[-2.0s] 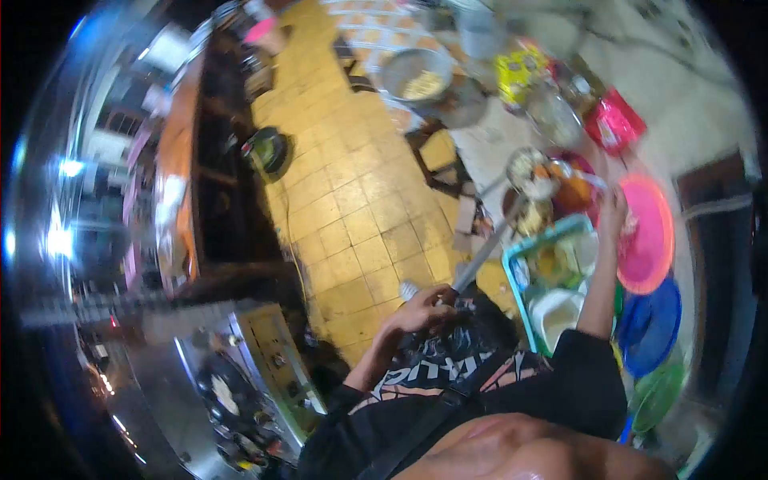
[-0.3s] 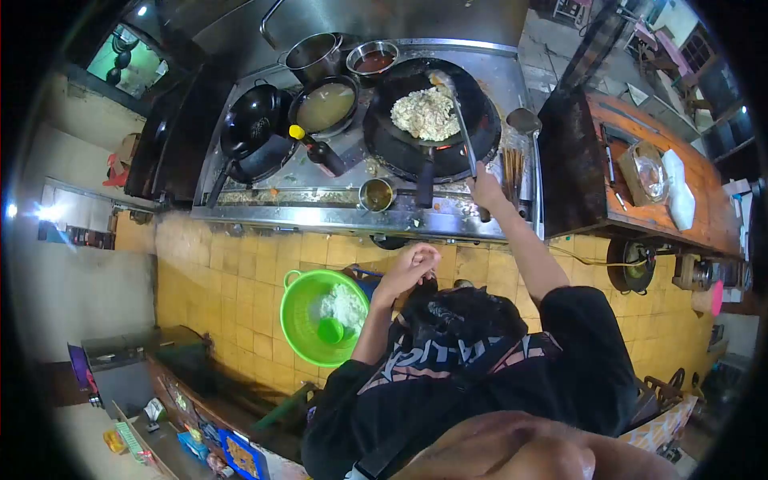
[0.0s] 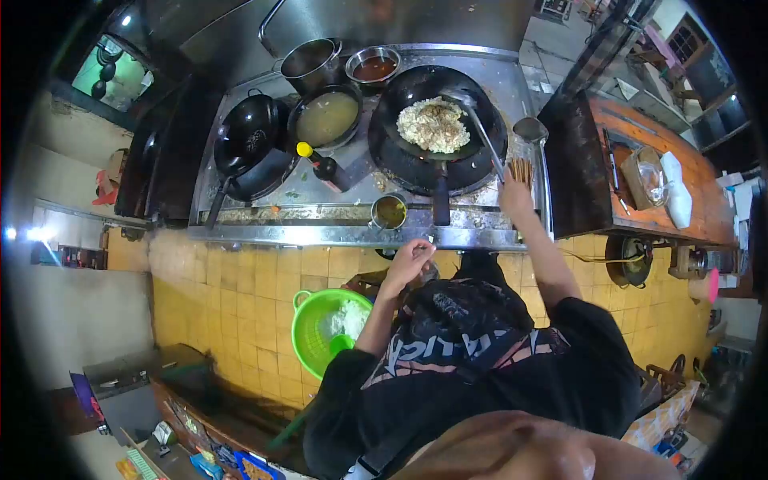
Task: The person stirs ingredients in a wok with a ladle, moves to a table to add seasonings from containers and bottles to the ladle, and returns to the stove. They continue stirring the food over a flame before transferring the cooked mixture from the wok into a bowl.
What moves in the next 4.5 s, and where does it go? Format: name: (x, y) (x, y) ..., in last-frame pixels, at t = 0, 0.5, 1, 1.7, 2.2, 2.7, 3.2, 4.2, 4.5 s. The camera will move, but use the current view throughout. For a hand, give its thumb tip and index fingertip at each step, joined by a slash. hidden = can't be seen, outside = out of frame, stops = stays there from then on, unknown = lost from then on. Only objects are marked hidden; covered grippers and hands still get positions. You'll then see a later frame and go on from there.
long steel ladle: (481, 132) (466, 158) (474, 166) (497, 140) (481, 145) (454, 153) (479, 166) (490, 167) (502, 139)
black wok with fried rice: (434, 115) (435, 117) (439, 130) (437, 126) (437, 118) (436, 118) (445, 145) (443, 139) (440, 132)
left hand: (435, 243)/(432, 245) (451, 195)/(450, 203) (464, 188)/(462, 196) (459, 204)/(457, 206) (455, 191)/(452, 193) (458, 190)/(458, 196) (483, 213)/(485, 225) (472, 206)/(472, 217) (462, 202)/(460, 206)
right hand: (498, 184)/(500, 169) (500, 207)/(503, 194) (529, 204)/(529, 192) (540, 208)/(540, 179) (495, 199)/(500, 184) (499, 202)/(499, 190) (527, 216)/(526, 197) (532, 216)/(529, 189) (540, 202)/(541, 174)

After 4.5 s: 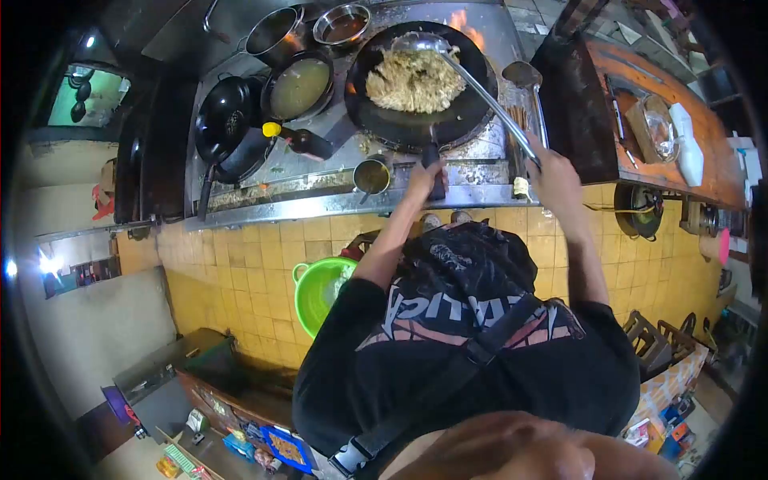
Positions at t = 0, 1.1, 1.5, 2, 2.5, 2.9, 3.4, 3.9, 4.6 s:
long steel ladle: (478, 90) (435, 112) (453, 118) (469, 94) (434, 85) (446, 99) (461, 118) (444, 102) (433, 89)
black wok with fried rice: (419, 84) (408, 78) (416, 94) (414, 87) (409, 63) (410, 87) (419, 91) (410, 76) (404, 68)
left hand: (444, 161)/(442, 165) (446, 137)/(445, 145) (453, 171)/(457, 183) (453, 172)/(451, 180) (437, 147)/(433, 148) (446, 133)/(448, 144) (455, 166)/(460, 180) (440, 149)/(439, 155) (439, 141)/(441, 148)
right hand: (529, 160)/(527, 127) (489, 155)/(481, 132) (517, 169)/(508, 142) (519, 139)/(514, 129) (475, 126)/(481, 113) (502, 132)/(496, 115) (535, 162)/(518, 135) (484, 137)/(485, 131) (496, 115)/(496, 104)

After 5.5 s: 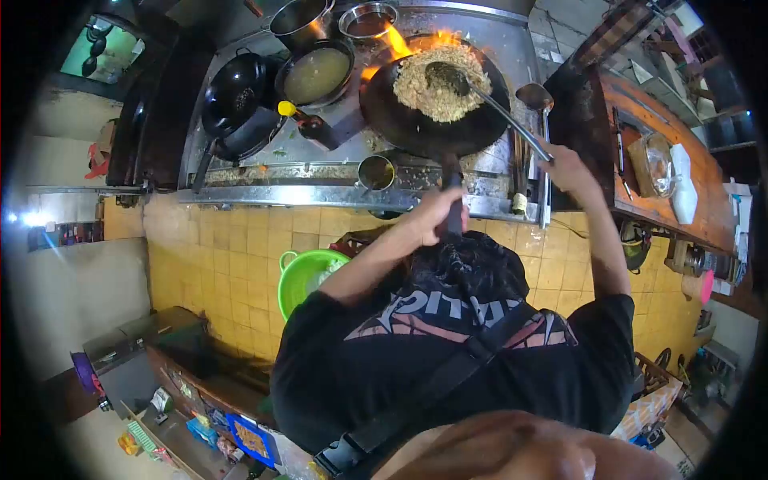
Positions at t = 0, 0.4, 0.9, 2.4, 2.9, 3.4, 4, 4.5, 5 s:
long steel ladle: (492, 106) (486, 103) (474, 84) (484, 100) (480, 104) (471, 82) (425, 48) (437, 51) (442, 53)
black wok with fried rice: (434, 100) (437, 72) (437, 68) (445, 71) (437, 68) (425, 69) (418, 70) stops
left hand: (464, 180)/(463, 193) (447, 153)/(446, 157) (449, 152)/(448, 156) (451, 152)/(446, 156) (447, 150)/(445, 157) (438, 177)/(433, 174) (425, 202)/(416, 195) (428, 196)/(421, 195) (432, 195)/(425, 195)
right hand: (549, 156)/(539, 131) (516, 137)/(518, 133) (503, 134)/(508, 131) (518, 152)/(521, 128) (521, 163)/(523, 138) (532, 83)/(516, 85) outside outside outside/(452, 2)

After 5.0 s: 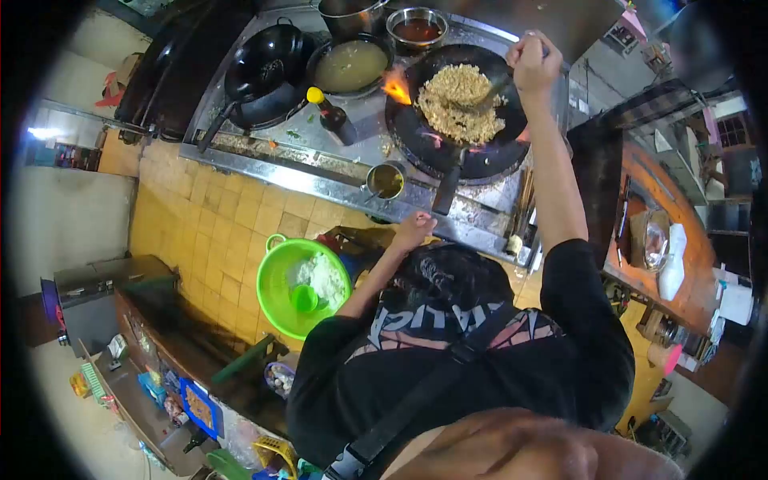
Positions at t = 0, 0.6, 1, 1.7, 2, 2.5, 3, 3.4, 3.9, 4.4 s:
long steel ladle: (492, 91) (497, 82) (484, 91) (491, 114) (493, 134) (495, 149) (498, 160) (524, 150) (509, 138) (500, 139)
black wok with fried rice: (464, 100) (464, 100) (464, 100) (472, 95) (477, 99) (479, 100) (477, 132) (481, 128) (475, 100) (475, 100)
left hand: (435, 218)/(427, 215) (429, 219)/(424, 217) (434, 216)/(429, 214) (443, 205)/(436, 203) (456, 197)/(445, 198) (474, 182)/(472, 187) (481, 222)/(482, 234) (472, 225)/(468, 233) (446, 171)/(438, 157) unknown
right hand: (527, 32)/(518, 45) (545, 53)/(534, 62) (537, 48)/(528, 58) (522, 132)/(513, 129) (491, 182)/(499, 178) (515, 189)/(516, 183) (542, 230)/(535, 198) (556, 223)/(557, 191) (527, 200)/(533, 174) (531, 200)/(532, 174)

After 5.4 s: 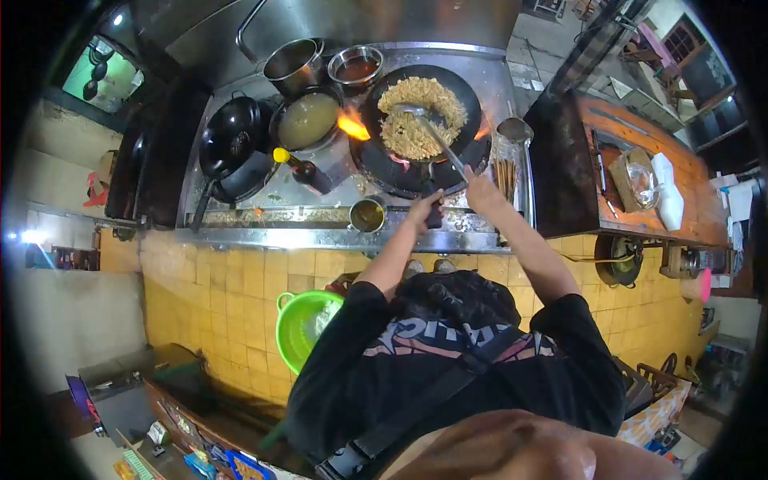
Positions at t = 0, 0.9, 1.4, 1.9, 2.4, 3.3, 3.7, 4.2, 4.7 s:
long steel ladle: (439, 143) (478, 141) (464, 129) (437, 147) (461, 163) (468, 131) (459, 124) (466, 116) (447, 147)
black wok with fried rice: (422, 115) (425, 137) (417, 115) (415, 114) (420, 136) (428, 110) (428, 110) (428, 110) (419, 112)
left hand: (443, 187)/(444, 195) (452, 221)/(451, 229) (433, 195)/(430, 197) (441, 191)/(438, 194) (452, 216)/(453, 224) (392, 164)/(381, 153) (371, 473)/outside (361, 295)/(349, 285) (437, 195)/(437, 202)
right hand: (482, 180)/(477, 163) (526, 188)/(518, 163) (489, 169)/(493, 161) (472, 176)/(475, 164) (526, 212)/(511, 188) (495, 171)/(496, 163) (484, 165)/(491, 155) (491, 164)/(491, 146) (487, 191)/(480, 170)

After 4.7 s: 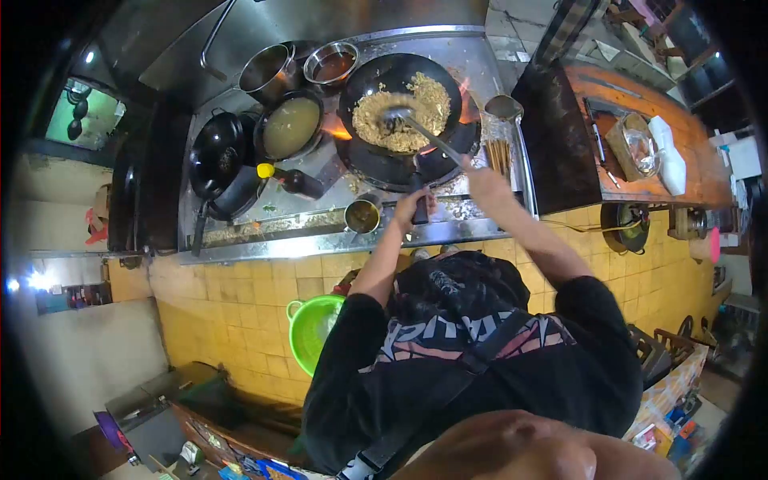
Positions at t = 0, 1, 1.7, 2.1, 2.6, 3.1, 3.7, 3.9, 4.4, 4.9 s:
long steel ladle: (432, 138) (465, 133) (427, 134) (433, 143) (446, 159) (451, 124) (436, 140) (442, 149) (438, 155) (457, 151)
black wok with fried rice: (400, 104) (407, 132) (397, 106) (398, 133) (405, 135) (402, 121) (400, 108) (398, 112) (402, 138) (408, 134)
left hand: (429, 187)/(431, 194) (445, 223)/(446, 233) (429, 189)/(426, 190) (443, 176)/(443, 184) (453, 219)/(454, 231) (428, 192)/(427, 196) (425, 186)/(423, 190) (425, 187)/(424, 190) (440, 186)/(437, 195) (426, 198)/(427, 210)
right hand: (480, 179)/(470, 157) (524, 170)/(511, 148) (462, 156)/(465, 152) (486, 167)/(480, 155) (518, 201)/(493, 174) (503, 183)/(494, 156) (467, 180)/(465, 164) (493, 186)/(484, 163) (505, 187)/(496, 166) (515, 188)/(509, 166)

